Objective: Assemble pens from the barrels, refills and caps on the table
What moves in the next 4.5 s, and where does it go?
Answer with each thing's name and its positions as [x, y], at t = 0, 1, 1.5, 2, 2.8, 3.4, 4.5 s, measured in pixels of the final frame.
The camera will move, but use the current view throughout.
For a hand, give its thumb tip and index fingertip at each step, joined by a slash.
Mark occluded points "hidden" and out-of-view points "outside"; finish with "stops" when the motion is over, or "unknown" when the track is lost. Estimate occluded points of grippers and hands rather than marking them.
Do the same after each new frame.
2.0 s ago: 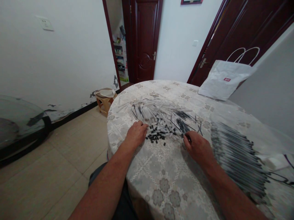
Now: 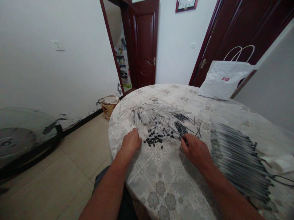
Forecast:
translucent pen barrel: [136, 124] [141, 126] [149, 132] [156, 140] [146, 132] [154, 136] [156, 138]
black pen refill: [178, 134] [165, 136] [164, 139] hidden hidden hidden hidden
left hand: [137, 138]/[137, 135] [147, 129]/[147, 127] [155, 135]/[154, 133] [161, 145]/[162, 143] [151, 134]/[150, 131] [159, 138]/[158, 136] [160, 141]/[158, 138]
right hand: [182, 140]/[184, 142] [175, 144]/[172, 144] [173, 146]/[169, 144] [166, 148]/[167, 147] [164, 146]/[163, 147] [166, 141]/[165, 140] [169, 140]/[165, 146]

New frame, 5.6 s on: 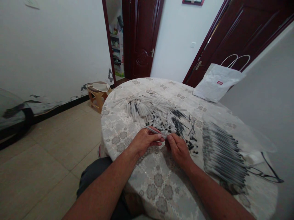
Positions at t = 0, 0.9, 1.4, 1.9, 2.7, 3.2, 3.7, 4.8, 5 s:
translucent pen barrel: [155, 132] [156, 132] [166, 125] [164, 127] [157, 130] [159, 131] [157, 129] [221, 136] [219, 134]
left hand: [163, 136]/[160, 134] [164, 137]/[162, 137] [142, 127]/[144, 126] [150, 130]/[150, 130] [147, 120]/[145, 119] [150, 123]/[148, 122] [150, 122]/[148, 121] [148, 122]/[145, 123] unknown
right hand: [169, 137]/[169, 146] [166, 140]/[163, 140] [174, 136]/[172, 133] [172, 137]/[170, 135] [168, 142]/[165, 139] [169, 142]/[166, 138] [169, 136]/[170, 140] [227, 141]/[223, 139] [227, 139]/[221, 136]

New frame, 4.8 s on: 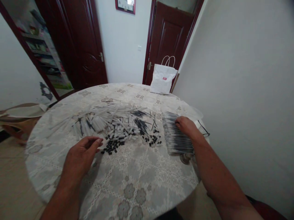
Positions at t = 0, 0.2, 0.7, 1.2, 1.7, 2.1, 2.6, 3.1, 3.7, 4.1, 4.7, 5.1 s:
translucent pen barrel: hidden hidden hidden hidden hidden hidden [106, 143] [86, 141] [84, 141] [88, 141] [102, 142] [105, 142]
black pen refill: hidden hidden hidden [140, 124] [124, 119] [124, 121] [121, 128] [117, 138] [116, 138] [114, 139] hidden hidden
right hand: [177, 124]/[176, 124] [177, 122]/[174, 122] [146, 132]/[148, 131] [145, 130]/[145, 131] [127, 128]/[128, 128] [124, 129]/[125, 127] [116, 147]/[112, 145] [129, 142]/[127, 142] [130, 141]/[128, 142] [128, 141]/[126, 142] [121, 142]/[116, 139] [119, 143]/[118, 141]

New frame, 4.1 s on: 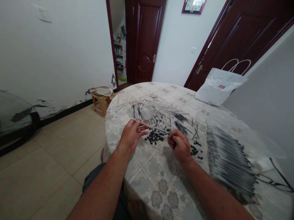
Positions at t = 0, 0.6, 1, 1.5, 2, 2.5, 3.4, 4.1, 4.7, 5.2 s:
translucent pen barrel: [143, 123] [153, 128] [154, 130] [141, 124] [146, 126] [151, 128] [151, 128] [152, 130] stops
left hand: [142, 121]/[141, 122] [150, 126]/[150, 127] [155, 130]/[154, 130] [144, 122]/[142, 124] [148, 125]/[146, 125] [153, 127]/[150, 127] [155, 128]/[151, 127] [156, 130]/[153, 129] stops
right hand: [172, 138]/[171, 138] [169, 136]/[163, 132] [165, 135]/[163, 133] [157, 145]/[157, 143] [162, 135]/[160, 134] [162, 135]/[162, 132] [162, 135]/[162, 133] [164, 135]/[162, 138] [166, 134]/[164, 140] [166, 135]/[164, 138]

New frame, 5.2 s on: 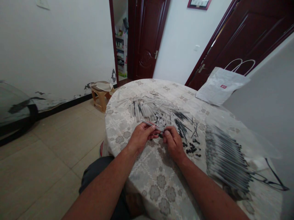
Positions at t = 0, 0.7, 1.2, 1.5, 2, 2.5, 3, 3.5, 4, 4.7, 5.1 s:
translucent pen barrel: [154, 126] [152, 126] [163, 123] [183, 120] [176, 128] [168, 130] [168, 131] [169, 132] [172, 136] [225, 136] [222, 133]
left hand: [156, 127]/[154, 126] [157, 127]/[155, 126] [160, 121]/[159, 125] [160, 125]/[161, 123] [157, 130]/[161, 129] [156, 120]/[154, 119] [160, 123]/[159, 122] [161, 124]/[161, 124] [168, 130]/[166, 129] [150, 124]/[148, 122] [149, 126]/[149, 125]
right hand: [166, 132]/[164, 134] [165, 132]/[164, 138] [171, 128]/[169, 129] [191, 130]/[188, 130] [185, 138]/[183, 136] [181, 142]/[178, 140] [179, 142]/[177, 138] [180, 140]/[177, 141] [176, 143]/[174, 143] [232, 141]/[229, 140] [224, 138]/[221, 136]

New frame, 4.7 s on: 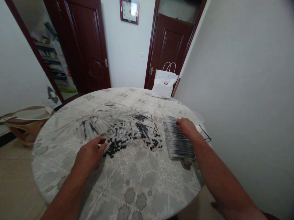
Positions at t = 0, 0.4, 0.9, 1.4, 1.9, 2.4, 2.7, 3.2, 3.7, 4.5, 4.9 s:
translucent pen barrel: hidden hidden hidden hidden hidden hidden [117, 143] [107, 140] [103, 140] [106, 141] [108, 140]
black pen refill: hidden hidden hidden hidden hidden hidden hidden hidden [134, 132] [128, 135] [127, 135]
left hand: [106, 143]/[105, 141] [107, 146]/[108, 143] [108, 148]/[111, 144] [109, 144]/[112, 143] [112, 150]/[113, 150] [114, 144]/[115, 143] [118, 143]/[119, 146] [113, 139]/[115, 142] [108, 138]/[110, 142] [107, 139]/[105, 140] [108, 139]/[107, 140]
right hand: [179, 125]/[177, 124] [173, 125]/[172, 124] [144, 136]/[144, 135] [146, 135]/[146, 134] [130, 130]/[131, 128] [131, 134]/[133, 133] [123, 150]/[121, 148] [135, 138]/[131, 134] [140, 141]/[135, 138] [138, 131]/[138, 131] [138, 131]/[137, 131]

